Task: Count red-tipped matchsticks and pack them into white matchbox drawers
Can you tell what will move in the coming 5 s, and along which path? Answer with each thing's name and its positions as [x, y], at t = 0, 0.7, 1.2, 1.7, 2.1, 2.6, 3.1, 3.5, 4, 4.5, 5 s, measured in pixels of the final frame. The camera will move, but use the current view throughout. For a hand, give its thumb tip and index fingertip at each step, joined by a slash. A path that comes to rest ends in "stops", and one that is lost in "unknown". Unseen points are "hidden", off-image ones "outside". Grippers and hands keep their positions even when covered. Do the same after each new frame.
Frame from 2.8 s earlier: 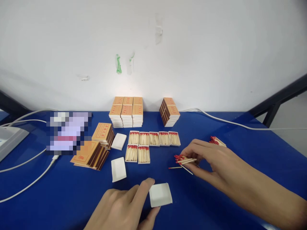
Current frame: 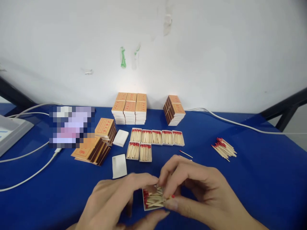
white matchbox drawer: hidden [155, 197] [156, 183] [153, 182] [153, 187] [152, 189] [151, 191] [155, 192] [155, 191] stops
large bunch of red-tipped matchsticks: [155, 197] [155, 197] [156, 184] [153, 182] [156, 186] [152, 189] stops
small bunch of red-tipped matchsticks: [186, 155] [186, 155] [186, 155] [186, 155] [186, 155] [186, 155] [186, 155] [186, 155] [186, 155] [179, 169] [174, 178]
single red-tipped matchstick: [178, 168] [178, 168] [178, 168] [178, 168] [178, 168] [178, 168] [178, 168] [178, 168] [178, 168] [173, 171] [167, 177]
single red-tipped matchstick: [189, 171] [189, 171] [189, 171] [189, 171] [189, 171] [189, 171] [189, 171] [189, 171] [189, 171] [185, 180] [181, 191]
right hand: [162, 206]/[164, 203] [155, 217]/[150, 194] [162, 194]/[151, 176] [161, 192]/[148, 175] [159, 199]/[148, 180] [159, 183]/[154, 183] [158, 202]/[164, 199] [157, 194]/[163, 193] [183, 158]/[188, 154] [177, 167]/[183, 174] [171, 175]/[173, 181]

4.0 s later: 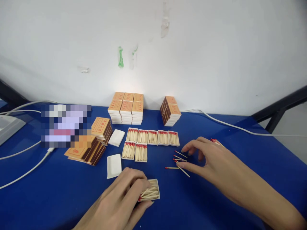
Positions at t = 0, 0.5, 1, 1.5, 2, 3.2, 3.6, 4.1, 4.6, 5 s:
small bunch of red-tipped matchsticks: [180, 157] [174, 168] [168, 178] [170, 179] [150, 186] hidden hidden hidden hidden hidden
single red-tipped matchstick: [173, 168] [168, 170] [162, 177] [165, 182] hidden [168, 176] [170, 164] [175, 187] [174, 198] [154, 185]
single red-tipped matchstick: [184, 171] [180, 179] [175, 190] [175, 196] [175, 196] [175, 196] [175, 196] [175, 196] [175, 200] [153, 186]
left hand: [146, 195]/[154, 191] [145, 193]/[152, 195] [148, 195]/[152, 188] [146, 191]/[152, 181] [148, 195]/[151, 177] [140, 191]/[147, 171] [140, 191]/[146, 171] [140, 193]/[147, 171] [139, 193]/[145, 168] [141, 193]/[147, 169]
right hand: [178, 158]/[184, 154] [172, 167]/[177, 174] [166, 175]/[168, 181] [171, 176]/[168, 178] [157, 185]/[153, 192] [170, 171]/[170, 179] [171, 167]/[165, 166] [168, 191]/[165, 188] [178, 196]/[177, 205] [161, 181]/[156, 187]

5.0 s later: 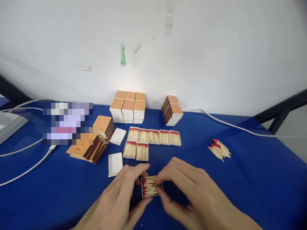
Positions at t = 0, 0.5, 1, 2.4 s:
white matchbox drawer: [152, 187] [153, 187] [154, 177] [157, 174]
large bunch of red-tipped matchsticks: [151, 187] [153, 187] [154, 177] [157, 174]
left hand: [143, 191]/[149, 167] [141, 190]/[149, 169] [144, 181]/[143, 173] [133, 185]/[143, 171]
right hand: [163, 180]/[157, 185] [153, 192]/[149, 177] [156, 187]/[150, 167] [158, 182]/[152, 162]

